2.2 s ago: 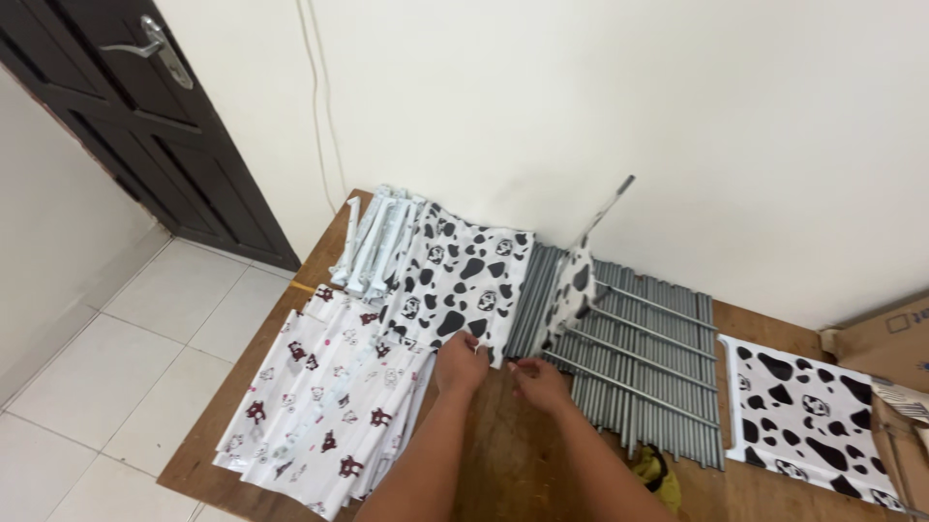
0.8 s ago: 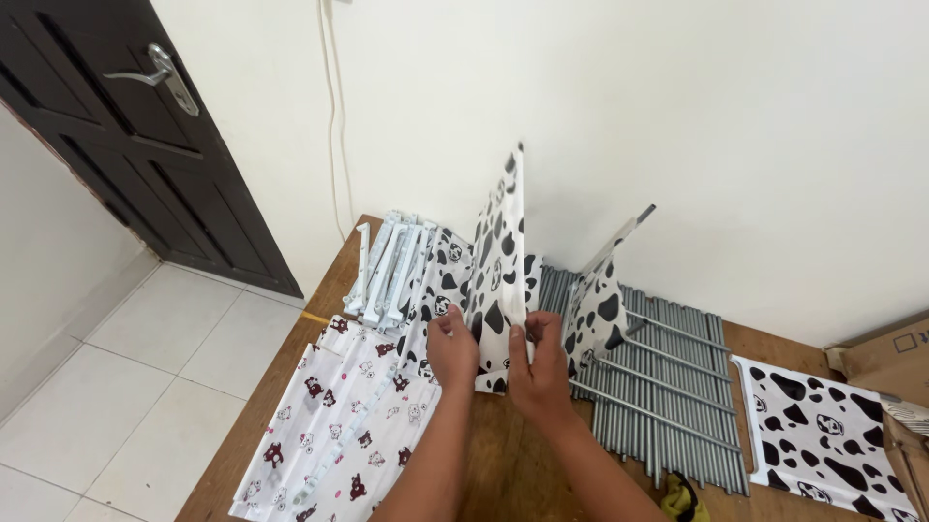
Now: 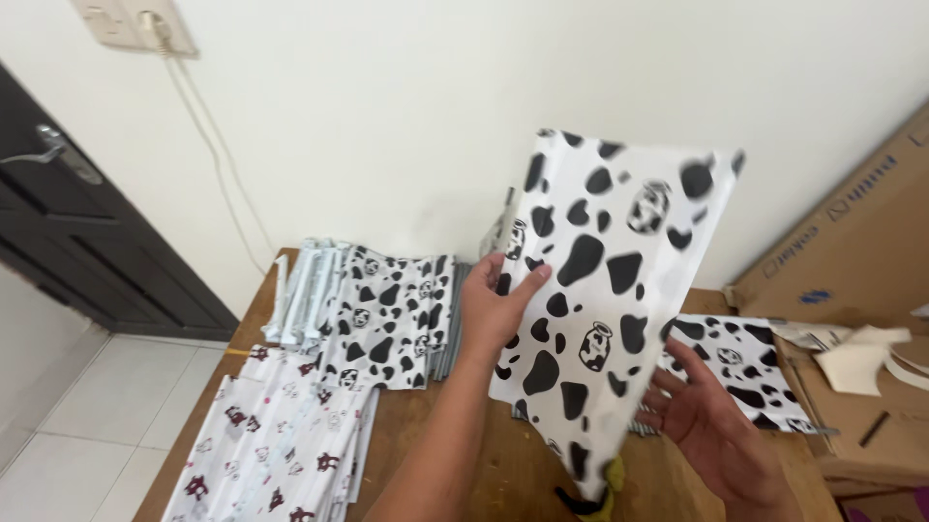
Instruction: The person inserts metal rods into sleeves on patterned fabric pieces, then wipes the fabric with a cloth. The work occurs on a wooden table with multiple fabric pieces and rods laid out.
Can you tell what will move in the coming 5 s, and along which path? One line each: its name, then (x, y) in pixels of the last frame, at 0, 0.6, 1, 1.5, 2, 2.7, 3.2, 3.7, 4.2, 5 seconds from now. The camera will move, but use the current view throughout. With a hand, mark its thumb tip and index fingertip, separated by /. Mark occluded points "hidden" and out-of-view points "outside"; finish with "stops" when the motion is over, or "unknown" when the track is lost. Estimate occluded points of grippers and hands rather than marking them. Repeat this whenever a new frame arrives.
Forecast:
cow-print fabric piece: (607, 290) (603, 379) (587, 369) (581, 382) (567, 379) (539, 374) (596, 390) (580, 382) (561, 343) (565, 358)
yellow-green wiping cloth: (598, 490) (598, 490) (598, 490) (598, 490) (598, 490) (617, 443) (619, 292) (592, 341) (574, 368) (574, 375)
left hand: (545, 270)/(517, 263) (571, 365)/(556, 362) (576, 352)/(566, 336) (565, 346)/(577, 360) (550, 331)/(549, 337) (521, 331)/(523, 337) (583, 336)/(591, 335) (556, 331)/(569, 333) (538, 316)/(551, 321) (541, 323)/(537, 328)
right hand: (714, 399)/(658, 339) (633, 386)/(641, 379) (598, 371)/(600, 353) (597, 361)/(613, 343) (601, 374)/(598, 364) (609, 430)/(617, 422) (601, 287)/(607, 273) (574, 344)/(583, 328) (559, 376)/(564, 362) (562, 385)/(567, 358)

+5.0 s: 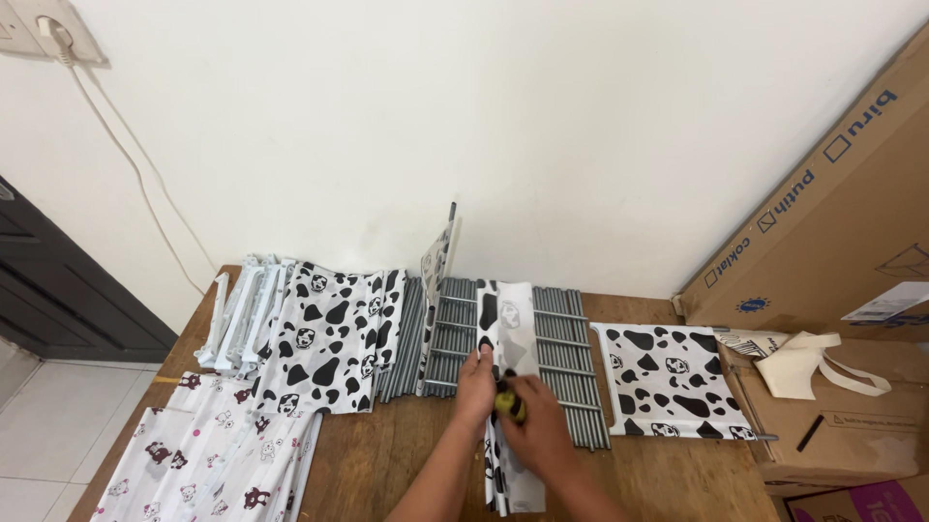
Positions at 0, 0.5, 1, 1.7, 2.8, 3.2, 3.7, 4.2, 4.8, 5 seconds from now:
cow-print fabric piece: (511, 380) (520, 407) (501, 368) (520, 378) (521, 337) (518, 331) (519, 340) (549, 338) (514, 361) (517, 357)
yellow-green wiping cloth: (508, 403) (522, 376) (514, 446) (567, 390) (531, 366) (515, 426) (516, 407) (564, 354) (518, 393) (519, 390)
left hand: (484, 345)/(484, 350) (497, 355)/(514, 359) (474, 333)/(480, 334) (500, 328)/(513, 334) (502, 356)/(502, 346) (489, 354)/(492, 348) (497, 362)/(503, 352) (526, 401)/(527, 378) (506, 326)/(511, 326) (497, 325)/(502, 336)
right hand: (502, 411)/(507, 382) (516, 381)/(519, 357) (506, 455)/(509, 425) (536, 385)/(539, 385) (509, 361)/(526, 360) (497, 425)/(511, 407) (508, 415)/(510, 384) (533, 346)/(553, 356) (498, 407)/(511, 372) (506, 401)/(514, 368)

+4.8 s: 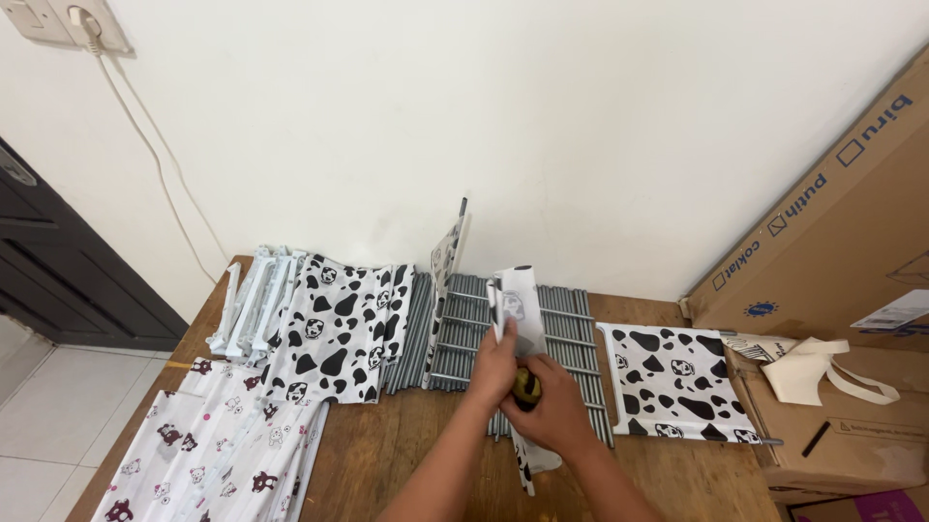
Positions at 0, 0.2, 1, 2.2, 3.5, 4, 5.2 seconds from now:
cow-print fabric piece: (520, 355) (523, 352) (536, 408) (548, 373) (555, 337) (546, 349) (544, 369)
yellow-green wiping cloth: (524, 386) (526, 383) (539, 350) (626, 402) (566, 410) (552, 401) (594, 385)
left hand: (513, 320)/(518, 321) (503, 319)/(508, 331) (519, 335)/(526, 352) (550, 395)/(532, 342) (532, 346)/(526, 346) (529, 363)/(541, 364) (520, 370)/(515, 374)
right hand: (503, 400)/(517, 366) (511, 395)/(520, 362) (526, 354)/(532, 326) (619, 356)/(615, 362) (549, 407)/(567, 387) (539, 390)/(547, 377) (598, 352)/(583, 366)

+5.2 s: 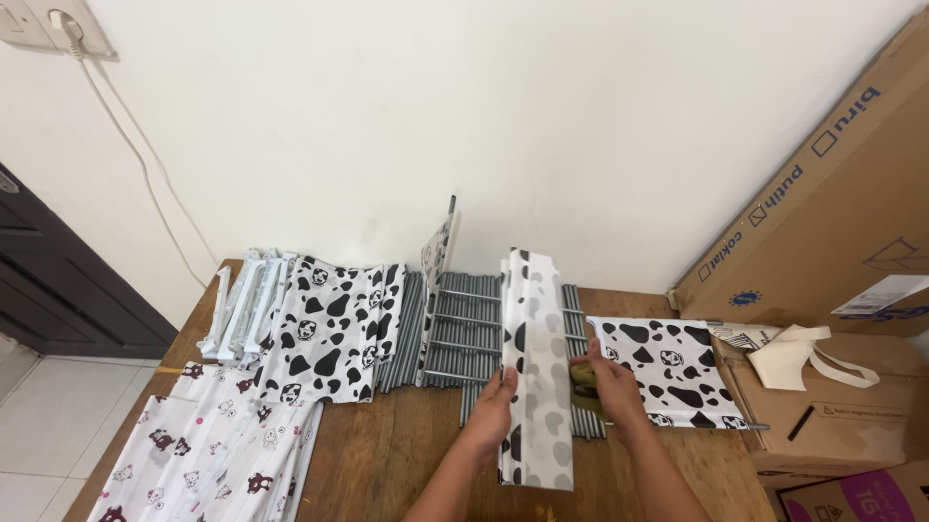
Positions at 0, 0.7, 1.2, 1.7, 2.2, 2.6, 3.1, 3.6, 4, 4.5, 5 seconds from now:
cow-print fabric piece: (536, 368) (525, 398) (526, 413) (524, 415) (538, 421) (529, 416) (527, 391) (529, 399) (532, 413) (557, 399) (563, 415)
yellow-green wiping cloth: (585, 383) (578, 394) (548, 374) (544, 364) (586, 311) (572, 314) (540, 332) (636, 315) (635, 323) (579, 325) (618, 302)
left hand: (512, 370)/(507, 374) (518, 355)/(522, 352) (525, 348)/(516, 330) (515, 350)/(519, 332) (534, 373)/(536, 356) (526, 356)/(528, 337) (513, 322)/(521, 307) (517, 335)/(519, 324) (530, 345)/(533, 335) (543, 327)/(548, 311) (573, 337)/(582, 318)
right hand: (588, 350)/(574, 365) (544, 404)/(551, 397) (535, 375)/(548, 352) (528, 358)/(538, 347) (570, 304)/(580, 300) (557, 307)/(566, 304) (525, 328)/(537, 318) (656, 299)/(637, 295) (655, 308)/(637, 308) (564, 314)/(576, 311) (622, 275)/(612, 283)

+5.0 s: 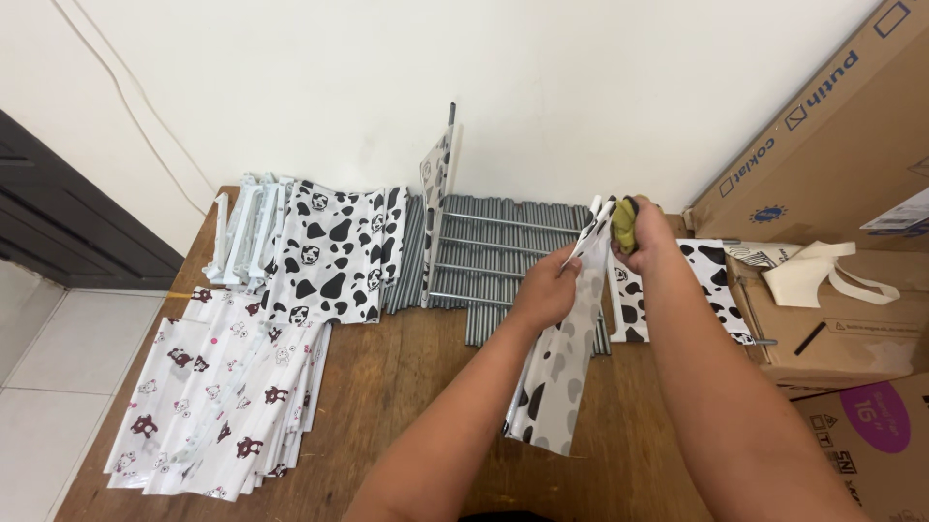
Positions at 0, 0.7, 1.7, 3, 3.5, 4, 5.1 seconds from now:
cow-print fabric piece: (563, 336) (557, 331) (530, 327) (568, 315) (556, 329) (554, 319) (548, 322)
yellow-green wiping cloth: (626, 225) (621, 239) (569, 271) (684, 289) (591, 284) (612, 300) (619, 303)
left hand: (576, 259)/(587, 240) (556, 263)/(568, 251) (532, 263)/(537, 247) (490, 242)/(513, 241) (544, 260)/(561, 277) (543, 262)/(549, 261) (542, 261)/(551, 259)
right hand: (631, 196)/(620, 205) (647, 215)/(633, 224) (542, 252)/(545, 272) (670, 252)/(639, 248) (570, 288)/(568, 273) (644, 263)/(601, 276) (619, 282)/(606, 285)

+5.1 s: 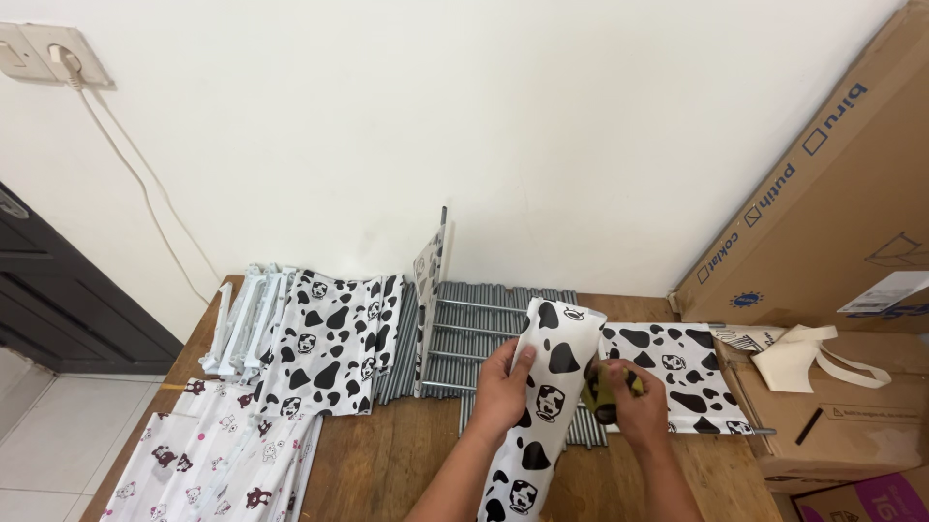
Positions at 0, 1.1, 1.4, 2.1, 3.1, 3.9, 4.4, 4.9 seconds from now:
cow-print fabric piece: (541, 406) (540, 390) (557, 399) (541, 412) (535, 412) (533, 402) (543, 413) (506, 351)
yellow-green wiping cloth: (610, 386) (626, 362) (593, 293) (566, 311) (560, 314) (544, 358) (570, 324) (530, 412)
left hand: (532, 346)/(541, 343) (524, 370)/(533, 366) (548, 364)/(554, 352) (533, 370)/(543, 361) (527, 368)/(534, 357) (521, 360)/(521, 344) (534, 373)/(535, 359) (487, 338)/(487, 325)
right hand: (608, 365)/(597, 367) (637, 324)/(622, 342) (566, 304)/(593, 281) (553, 322)/(561, 298) (543, 318)/(555, 297) (534, 363)/(544, 340) (546, 319)/(561, 311) (510, 406)/(520, 394)

